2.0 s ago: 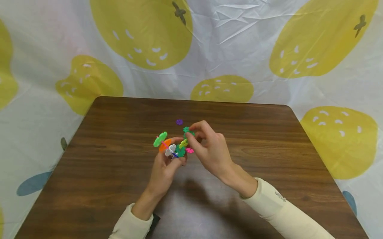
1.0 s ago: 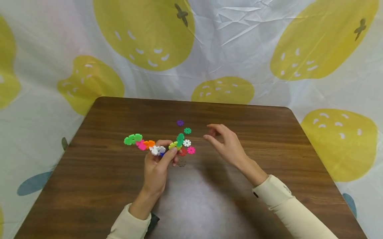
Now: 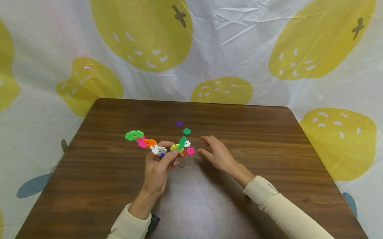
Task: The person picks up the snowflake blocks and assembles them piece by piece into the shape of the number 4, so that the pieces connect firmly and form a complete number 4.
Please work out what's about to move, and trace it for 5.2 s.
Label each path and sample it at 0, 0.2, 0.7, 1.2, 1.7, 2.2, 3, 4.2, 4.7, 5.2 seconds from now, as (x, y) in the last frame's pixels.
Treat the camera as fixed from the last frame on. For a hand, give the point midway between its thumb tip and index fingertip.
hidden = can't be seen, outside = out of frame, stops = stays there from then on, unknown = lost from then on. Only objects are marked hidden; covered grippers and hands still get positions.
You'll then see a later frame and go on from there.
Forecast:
pink snowflake block: (190, 151) (190, 151) (190, 151) (189, 150) (191, 149) (195, 151) (196, 148) (196, 146) (198, 143) (198, 143)
right hand: (201, 143) (198, 144) (193, 149) (191, 149) (190, 148) (194, 151) (197, 144) (197, 143) (201, 140) (201, 140)

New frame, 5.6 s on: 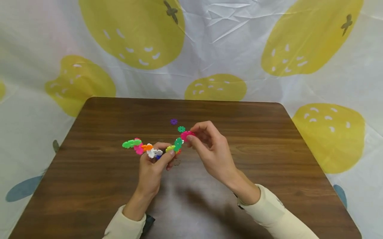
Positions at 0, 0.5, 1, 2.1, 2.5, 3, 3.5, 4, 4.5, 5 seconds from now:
pink snowflake block: (187, 136) (184, 136) (184, 136) (181, 138) (179, 138) (182, 139) (183, 140) stops
right hand: (192, 135) (189, 136) (189, 136) (189, 133) (196, 131) (197, 141) (195, 146) (192, 150) (185, 154) (181, 157)

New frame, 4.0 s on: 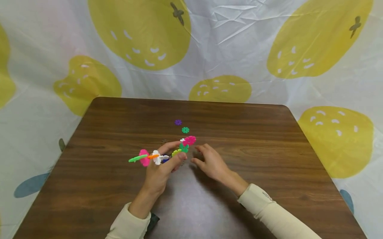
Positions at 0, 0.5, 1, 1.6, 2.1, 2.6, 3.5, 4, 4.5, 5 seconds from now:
brown snowflake block: hidden hidden hidden hidden hidden (192, 153) (193, 150) (196, 144) (197, 140) (198, 138)
right hand: (196, 151) (189, 155) (185, 158) (183, 159) (188, 157) (194, 151) (198, 148) (201, 143) (203, 139) (205, 135)

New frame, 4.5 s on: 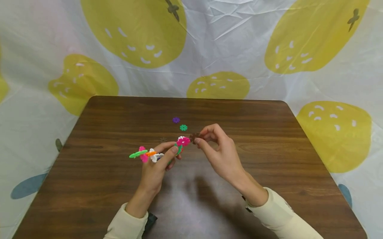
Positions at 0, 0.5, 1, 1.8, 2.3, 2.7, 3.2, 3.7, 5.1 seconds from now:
multicolored snowflake block assembly: (154, 156) (155, 156) (157, 156) (160, 155) (161, 155) (162, 156) (161, 154) (152, 154) (149, 153)
brown snowflake block: (194, 138) (195, 136) (192, 133) (191, 132) (190, 131) (190, 131) (188, 132) stops
right hand: (200, 137) (202, 133) (197, 130) (195, 131) (195, 130) (194, 131) (190, 130) (198, 123) (189, 144)

